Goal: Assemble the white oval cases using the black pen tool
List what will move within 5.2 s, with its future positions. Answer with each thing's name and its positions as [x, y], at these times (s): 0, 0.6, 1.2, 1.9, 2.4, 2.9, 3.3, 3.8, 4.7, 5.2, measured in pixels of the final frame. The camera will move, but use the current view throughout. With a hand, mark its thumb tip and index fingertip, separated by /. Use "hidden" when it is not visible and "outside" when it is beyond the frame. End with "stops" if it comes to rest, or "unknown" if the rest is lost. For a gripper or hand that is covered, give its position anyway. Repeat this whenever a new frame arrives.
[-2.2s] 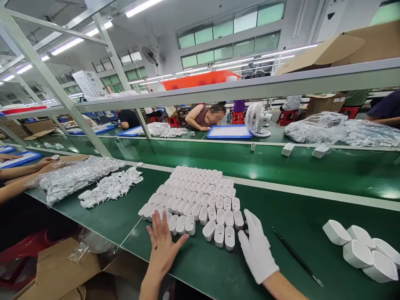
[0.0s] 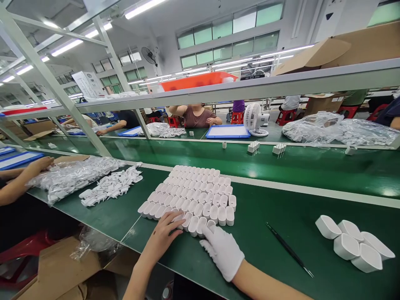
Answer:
third bunch of white oval cases: [341, 235] [341, 235] [341, 235] [343, 237] [332, 228] [219, 228] [225, 232] stops
left hand: [180, 227]/[186, 220] [190, 229]/[192, 215] [210, 216]/[209, 199] [229, 243]/[234, 223] [221, 255]/[226, 243] [216, 248]/[218, 235] [217, 242]/[220, 233] [223, 239]/[224, 231] [171, 212]/[167, 199] [215, 238]/[225, 220]
right hand: [205, 242]/[201, 231] [217, 224]/[217, 206] [248, 203]/[244, 196] [351, 225]/[354, 228] [313, 209]/[318, 204] [226, 223]/[228, 216] [240, 236]/[239, 230] [240, 236]/[241, 218] [236, 190]/[228, 185] unknown

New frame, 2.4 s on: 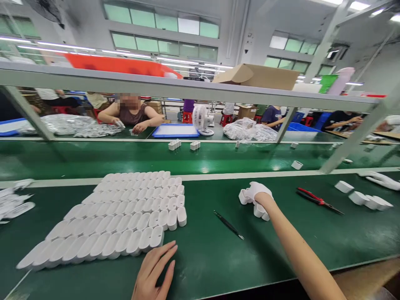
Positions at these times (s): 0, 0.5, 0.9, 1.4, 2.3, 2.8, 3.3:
third bunch of white oval cases: [252, 200] [169, 235] [175, 236] [175, 234] [172, 236] stops
left hand: [171, 264]/[177, 248] [164, 260]/[167, 243] [166, 252]/[170, 240] [173, 245]/[175, 236] [95, 244]/[88, 227] [166, 248]/[175, 224] [186, 242]/[186, 217]
right hand: [242, 189]/[245, 185] [177, 227]/[179, 218] [191, 234]/[190, 228] [191, 234]/[192, 216] [185, 189]/[178, 186] unknown

